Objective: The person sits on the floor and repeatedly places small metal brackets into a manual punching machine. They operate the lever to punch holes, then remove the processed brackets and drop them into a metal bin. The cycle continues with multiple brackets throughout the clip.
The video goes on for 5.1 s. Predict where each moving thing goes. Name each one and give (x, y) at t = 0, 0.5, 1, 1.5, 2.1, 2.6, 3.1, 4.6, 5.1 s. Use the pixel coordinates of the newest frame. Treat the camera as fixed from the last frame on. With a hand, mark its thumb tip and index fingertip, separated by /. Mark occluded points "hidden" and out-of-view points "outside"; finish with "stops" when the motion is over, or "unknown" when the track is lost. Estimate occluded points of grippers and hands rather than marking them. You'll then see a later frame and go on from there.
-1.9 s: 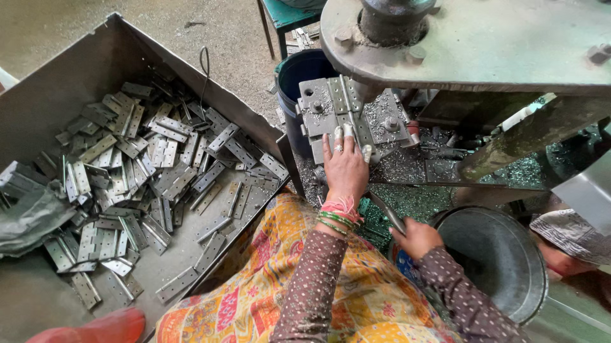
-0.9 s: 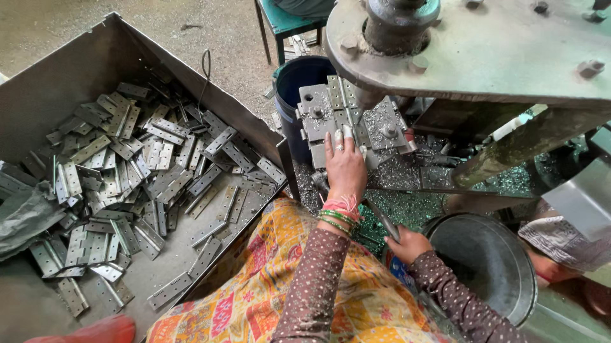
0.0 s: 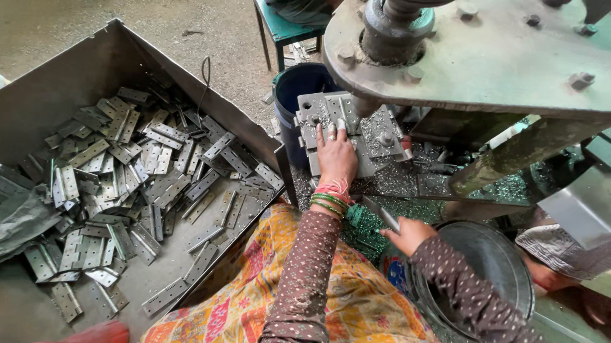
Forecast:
metal press lever: (384, 214) (379, 206) (384, 208) (389, 211) (382, 212) (383, 214) (383, 213) (388, 219) (367, 198)
steel hinge bracket: (343, 113) (346, 129) (366, 165) (335, 147) (352, 144) (352, 142) (347, 134) (344, 110) (344, 110)
left hand: (350, 144)/(345, 142) (358, 157)/(351, 153) (368, 170)/(364, 167) (341, 160)/(317, 139) (361, 161)/(346, 144) (355, 166)/(347, 150) (350, 163)/(346, 150) (351, 168)/(357, 157) (205, 250)/(197, 244)
right hand: (384, 234)/(401, 234) (393, 210)/(402, 202) (395, 206)/(401, 200) (397, 208)/(400, 206) (390, 224)/(399, 217) (386, 236)/(402, 229) (383, 230)/(401, 227) (385, 239)/(402, 238) (389, 210)/(403, 205)

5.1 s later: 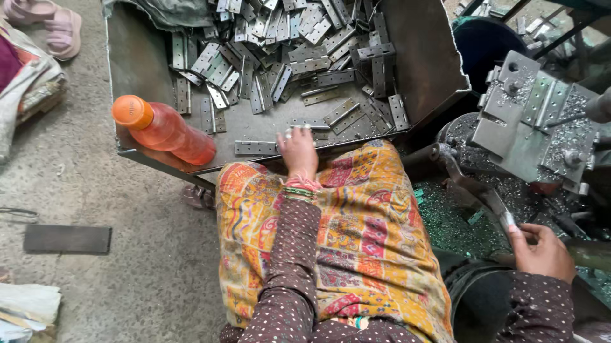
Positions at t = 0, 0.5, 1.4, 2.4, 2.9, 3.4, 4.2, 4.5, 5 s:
metal press lever: (492, 202) (491, 205) (497, 207) (502, 225) (466, 230) (465, 229) (481, 223) (464, 231) (469, 231)
steel hinge bracket: (545, 103) (545, 103) (545, 103) (545, 103) (547, 94) (555, 89) (549, 80) hidden hidden
steel hinge bracket: (301, 143) (295, 134) (297, 119) (549, 149) (554, 137) (559, 133) (551, 119) (558, 118) (561, 113)
left hand: (309, 139)/(306, 129) (294, 132)/(293, 121) (291, 129)/(289, 115) (526, 166)/(527, 142) (521, 159)/(533, 134) (522, 162)/(524, 142) (521, 146)/(515, 138) (523, 145)/(515, 138) (529, 143)/(519, 139)
right hand: (510, 228)/(523, 233) (512, 227)/(526, 233) (506, 224)/(520, 225) (501, 230)/(513, 230) (458, 244)/(471, 246) (451, 242)/(462, 247) (466, 242)/(483, 250) (453, 244)/(467, 248) (457, 246)/(470, 253)

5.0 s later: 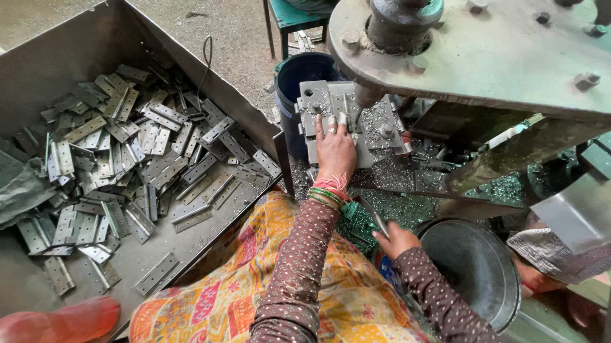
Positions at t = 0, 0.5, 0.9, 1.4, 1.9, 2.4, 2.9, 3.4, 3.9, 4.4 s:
metal press lever: (375, 217) (371, 220) (376, 198) (385, 205) (384, 201) (385, 205) (377, 204) (380, 206) (379, 212) (378, 214)
steel hinge bracket: (346, 111) (342, 106) (347, 118) (378, 168) (345, 130) (355, 142) (350, 133) (351, 127) (351, 121) (349, 117)
left hand: (350, 138)/(345, 137) (348, 132)/(342, 129) (355, 145)/(345, 143) (377, 176)/(368, 172) (353, 143)/(350, 131) (367, 165)/(350, 149) (352, 155)/(348, 137) (356, 153)/(352, 147) (353, 145)/(349, 139) (351, 139)/(346, 131)
right hand: (374, 236)/(389, 233) (371, 236)/(383, 235) (385, 205)/(395, 198) (398, 197)/(410, 185) (398, 199)/(411, 186) (398, 199)/(407, 189) (384, 216)/(397, 203) (379, 227)/(398, 221) (378, 228)/(394, 226) (378, 231)/(394, 228)

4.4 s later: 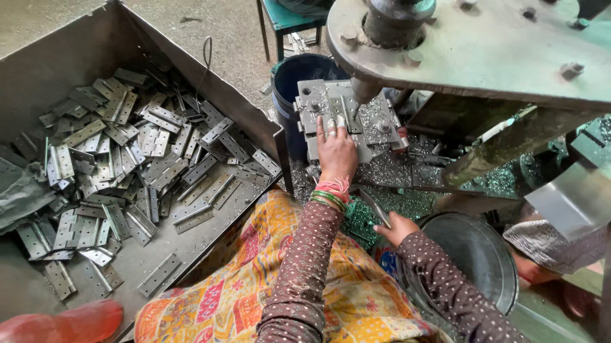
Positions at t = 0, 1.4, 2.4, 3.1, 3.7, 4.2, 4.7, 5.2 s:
metal press lever: (375, 208) (379, 195) (372, 188) (377, 198) (377, 199) (375, 212) (374, 208) (372, 213)
steel hinge bracket: (345, 112) (342, 98) (342, 98) (342, 98) (342, 98) (343, 94) (339, 78) (335, 77)
steel hinge bracket: (158, 275) (158, 275) (169, 248) (319, 146) (351, 131) (350, 129) (347, 113) (343, 111)
left hand: (348, 133)/(342, 126) (219, 216)/(217, 206) (167, 259)/(153, 254) (309, 153)/(301, 143) (356, 154)/(347, 140) (355, 149)/(346, 136) (351, 140)/(345, 134) (346, 136)/(341, 133)
right hand: (375, 225)/(391, 222) (395, 203)/(403, 199) (392, 194)/(400, 190) (391, 203)/(395, 198) (387, 205)/(393, 202) (372, 229)/(386, 224) (372, 226)/(386, 223) (372, 231)/(384, 228)

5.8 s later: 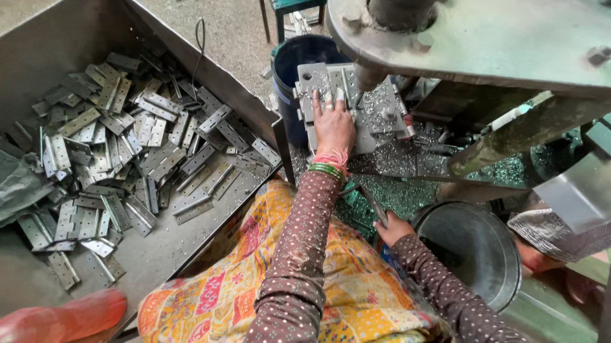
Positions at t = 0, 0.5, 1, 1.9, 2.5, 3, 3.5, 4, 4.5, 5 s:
metal press lever: (373, 205) (388, 192) (381, 200) (383, 199) (374, 207) (374, 207) (374, 206) (375, 208) (383, 186) (389, 191)
steel hinge bracket: (345, 88) (363, 146) (352, 149) (352, 130) (351, 125) (352, 112) (348, 101) (347, 92) stops
steel hinge bracket: (169, 165) (169, 165) (169, 165) (169, 165) (169, 165) (169, 165) (169, 165) (169, 165) (169, 165) (155, 158)
left hand: (347, 117)/(341, 121) (359, 164)/(356, 149) (347, 146)/(341, 140) (367, 150)/(348, 137) (359, 142)/(346, 129) (352, 143)/(348, 136) (350, 133)/(344, 124) (354, 119)/(345, 115) (263, 172)/(255, 158) (149, 161)/(141, 151)
right hand: (374, 223)/(385, 219) (393, 188)/(404, 178) (393, 193)/(404, 183) (392, 195)/(402, 186) (371, 224)/(386, 220) (373, 223)/(387, 220) (373, 225)/(386, 222) (376, 222)/(388, 218) (398, 182)/(408, 176) (402, 186)/(413, 183)

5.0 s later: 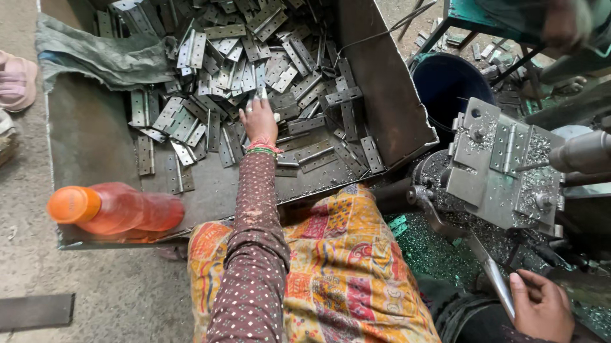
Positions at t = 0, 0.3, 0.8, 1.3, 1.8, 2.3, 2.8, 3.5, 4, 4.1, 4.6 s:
metal press lever: (490, 269) (490, 264) (490, 268) (498, 273) (486, 268) (459, 264) (450, 269) (466, 261) (467, 263) (461, 268) (482, 261)
steel hinge bracket: (509, 149) (509, 149) (509, 149) (509, 149) (511, 142) (509, 142) (512, 143) (515, 120) hidden hidden hidden
steel hinge bracket: (261, 103) (250, 142) (370, 175) (556, 232) (539, 204) (534, 204) (540, 206) (539, 174) (544, 168) (543, 165) (547, 196)
left hand: (266, 108)/(263, 95) (267, 147)/(266, 138) (347, 181)/(352, 169) (504, 249)/(499, 216) (495, 208)/(492, 184) (495, 211)/(488, 189) (500, 213)/(496, 187) (496, 187)/(490, 177) (499, 188)/(487, 182) (499, 183)/(487, 178) (507, 214)/(494, 199)
right hand: (513, 275)/(524, 277) (511, 273)/(520, 276) (508, 279)/(515, 277) (508, 282)/(515, 279) (490, 282)/(505, 279) (447, 284)/(469, 285) (441, 287)/(458, 289) (454, 279)/(473, 286) (454, 283)/(475, 289) (451, 284)/(466, 290) (492, 278)/(507, 273)

